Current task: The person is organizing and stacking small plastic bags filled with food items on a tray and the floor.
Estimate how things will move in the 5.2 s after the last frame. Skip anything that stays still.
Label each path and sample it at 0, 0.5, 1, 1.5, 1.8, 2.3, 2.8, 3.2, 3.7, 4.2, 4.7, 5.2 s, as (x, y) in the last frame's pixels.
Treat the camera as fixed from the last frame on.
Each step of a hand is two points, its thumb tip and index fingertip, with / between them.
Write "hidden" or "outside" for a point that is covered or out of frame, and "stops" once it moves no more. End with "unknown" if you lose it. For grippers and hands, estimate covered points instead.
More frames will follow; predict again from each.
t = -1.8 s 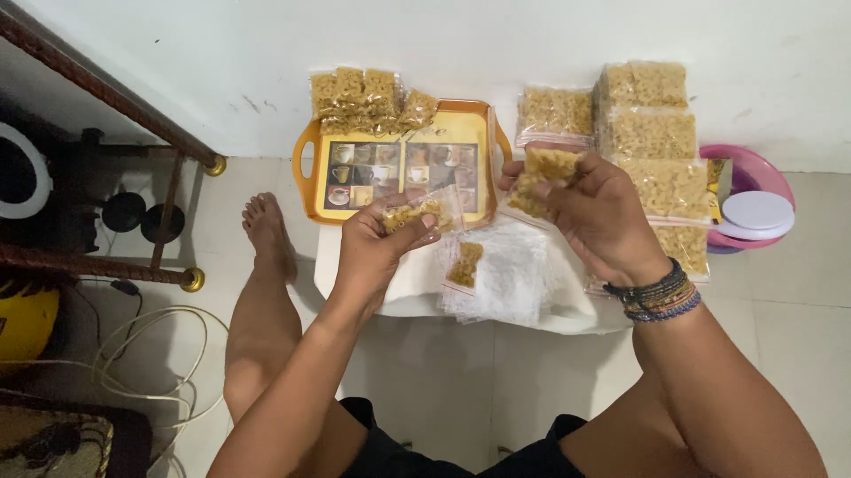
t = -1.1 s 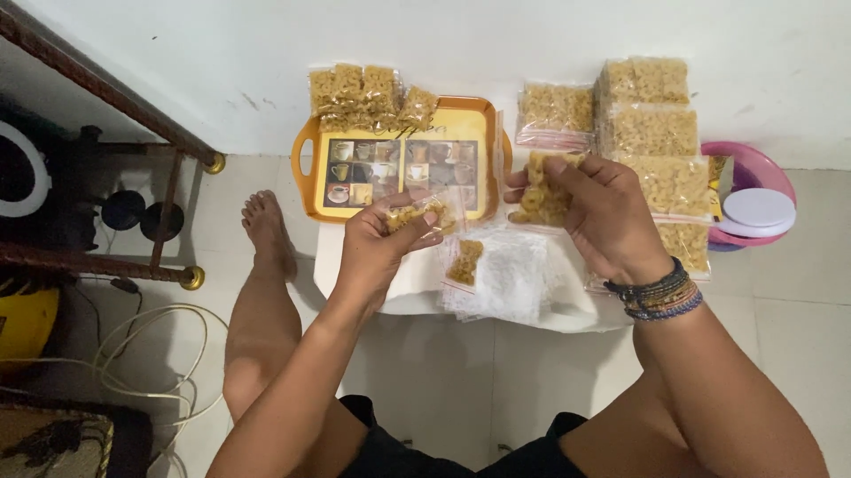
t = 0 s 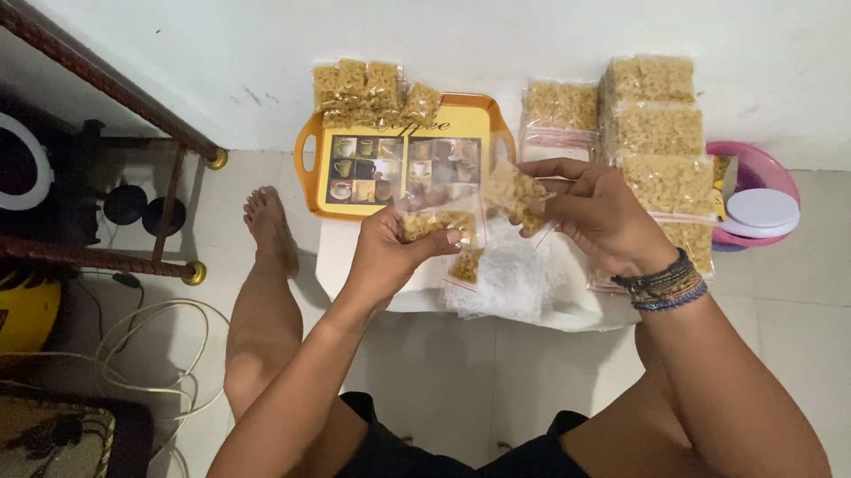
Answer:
large clear zip bag of snack packets: (441, 219) (449, 220) (453, 225) (461, 225) (466, 228) (461, 231) (458, 233) (458, 235) (451, 233) (429, 215) (324, 150) (301, 157)
small packets of yellow snacks: (515, 194) (512, 188) (502, 203) (482, 207) (464, 218) (457, 221) (450, 216) (449, 222) (441, 215) hidden hidden hidden
left hand: (455, 241)/(443, 205) (455, 255)/(450, 212) (461, 254)/(460, 216) (454, 250)/(459, 221) (464, 255)/(468, 228) (465, 251)/(472, 237) (464, 222)/(454, 239) (454, 238)/(466, 238) (447, 230)/(450, 233) (420, 201)/(416, 212) (291, 164)/(303, 178) (267, 150)/(297, 154)
right hand: (543, 204)/(530, 174) (545, 201)/(531, 168) (541, 206)/(522, 175) (540, 189)/(516, 184) (517, 217)/(501, 204) (503, 228)/(491, 202) (500, 235)/(488, 207) (504, 251)/(489, 221) (506, 244)/(495, 212) (511, 211)/(505, 186) (440, 127)/(439, 106) (421, 97)/(439, 94)

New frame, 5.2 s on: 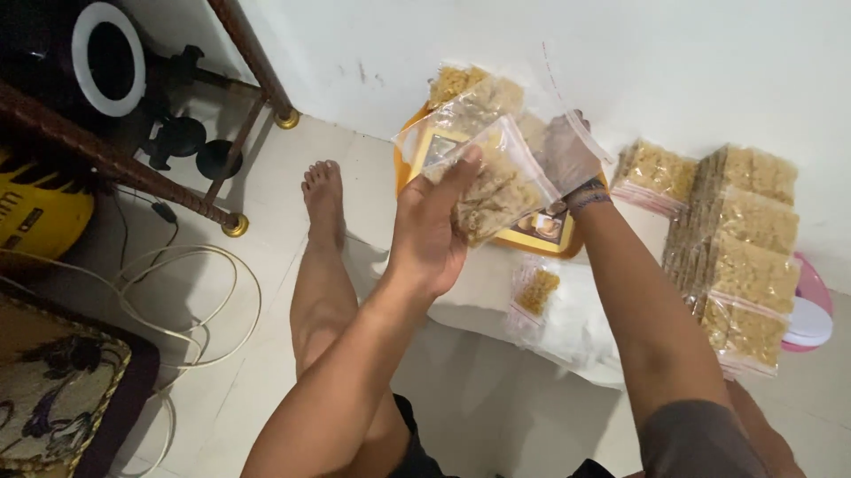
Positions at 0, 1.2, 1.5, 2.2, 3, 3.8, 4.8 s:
large clear zip bag of snack packets: (489, 166) (533, 222) (548, 243) (556, 249) (558, 249) (562, 264) (570, 273)
small packets of yellow snacks: hidden (718, 253) (721, 257) (728, 265) (708, 270) (686, 259) (633, 287)
left hand: (468, 152)/(477, 161) (525, 230)/(516, 220) (545, 246)/(536, 235) (553, 253)/(544, 241) (558, 254)/(548, 240) (560, 248)/(553, 241) (576, 243)/(576, 240)
right hand: (534, 124)/(550, 126) (704, 250)/(723, 249) (728, 253)/(731, 232) (706, 259)/(712, 232) (729, 254)/(712, 243) (677, 269)/(697, 239) (653, 282)/(635, 260)

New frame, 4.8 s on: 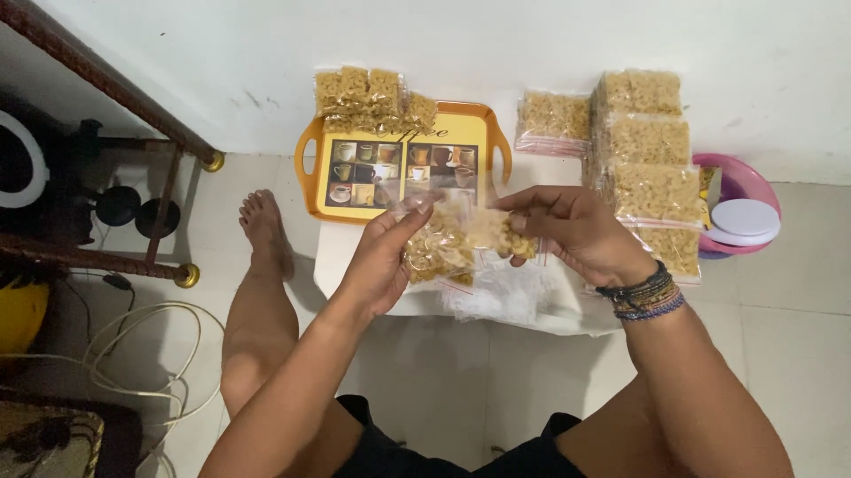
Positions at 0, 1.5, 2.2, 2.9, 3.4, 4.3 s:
small packets of yellow snacks: (503, 232) (461, 219) (449, 216) (441, 220) stops
left hand: (426, 205)/(437, 202) (429, 209)/(442, 215) (450, 228)/(453, 221) (454, 241)/(453, 239) (450, 227)/(448, 223) (462, 236)/(456, 227)
right hand: (523, 222)/(508, 206) (515, 203)/(498, 212) (503, 220)/(489, 208) (492, 234)/(478, 217) (509, 219)/(505, 205) (488, 248)/(493, 237)

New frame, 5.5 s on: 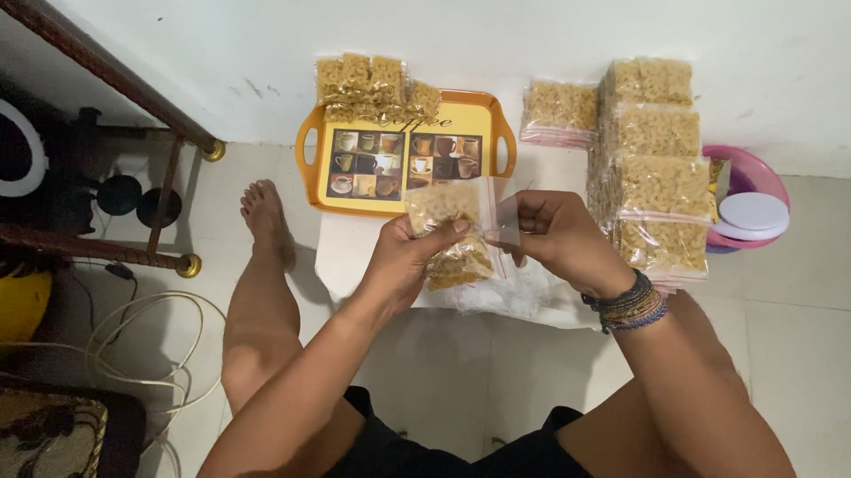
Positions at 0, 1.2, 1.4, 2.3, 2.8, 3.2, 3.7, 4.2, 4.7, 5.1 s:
large clear zip bag of snack packets: (455, 234) (470, 209) (474, 209) (495, 211) (482, 223) (474, 224) (480, 228) (482, 243) (485, 250) (485, 252)
left hand: (465, 228)/(455, 216) (464, 203)/(465, 209) (465, 214)/(467, 206) (451, 207)/(439, 182) (456, 212)/(451, 206) (444, 200)/(438, 192) (430, 204)/(432, 186) (424, 212)/(426, 192) (413, 224)/(419, 208) (412, 223)/(417, 216)
right hand: (495, 237)/(497, 228) (500, 189)/(489, 191) (506, 181)/(493, 186) (514, 189)/(509, 180) (502, 208)/(497, 191) (520, 200)/(514, 186) (530, 196)/(522, 183) (552, 204)/(533, 195) (575, 217)/(536, 212) (575, 223)/(540, 223)

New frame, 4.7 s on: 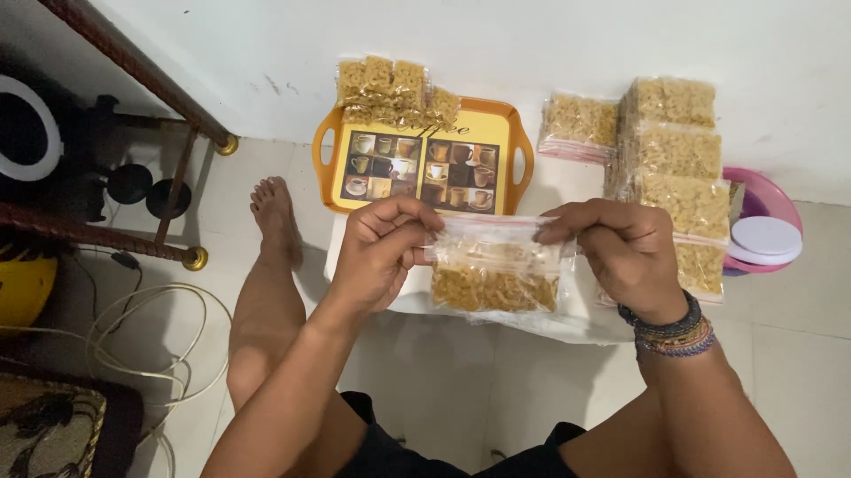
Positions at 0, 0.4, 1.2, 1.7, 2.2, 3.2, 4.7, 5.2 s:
large clear zip bag of snack packets: (497, 264) (497, 266) (499, 254) (480, 227) (503, 207) (489, 221) (494, 219) (475, 227)
left hand: (426, 234)/(432, 218) (424, 233)/(430, 227) (464, 239)/(469, 225) (470, 239)/(464, 242) (482, 251)/(510, 251) (455, 233)/(450, 218) (455, 236)/(452, 207) (473, 249)/(463, 219)
right hand: (590, 236)/(551, 228) (590, 242)/(555, 240) (587, 233)/(551, 237) (554, 203)/(518, 224) (543, 203)/(529, 202) (519, 218)/(519, 207) (525, 228)/(532, 200) (504, 245)/(510, 216)

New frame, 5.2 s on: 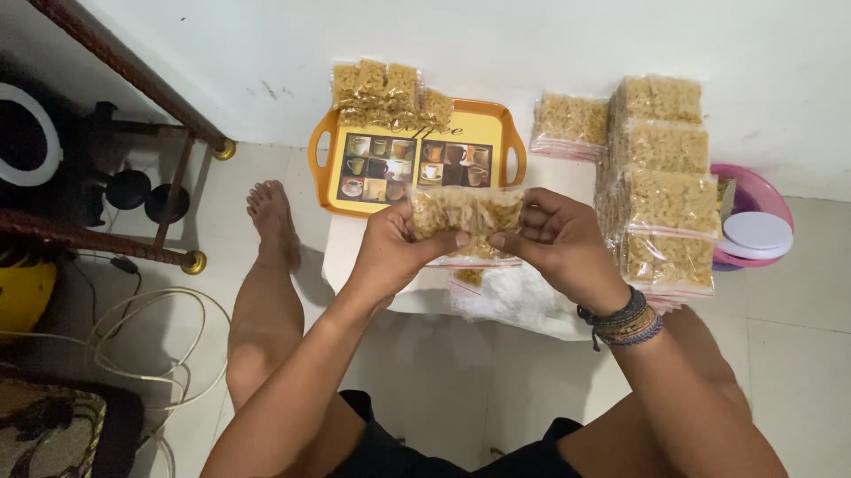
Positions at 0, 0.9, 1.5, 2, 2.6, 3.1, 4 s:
large clear zip bag of snack packets: (468, 223) (491, 226) (516, 239) (662, 96) (675, 97) (678, 100) (668, 97)
left hand: (466, 245)/(456, 216) (471, 235)/(460, 207) (475, 243)/(465, 210) (522, 295)/(524, 245) (550, 379)/(553, 327) (547, 386)/(551, 329) (536, 391)/(540, 328)
right hand: (496, 240)/(502, 211) (526, 226)/(526, 201) (541, 235)/(545, 188) (699, 103)/(716, 69) (714, 98)/(728, 74) (716, 100)/(732, 82) (642, 102)/(714, 78)

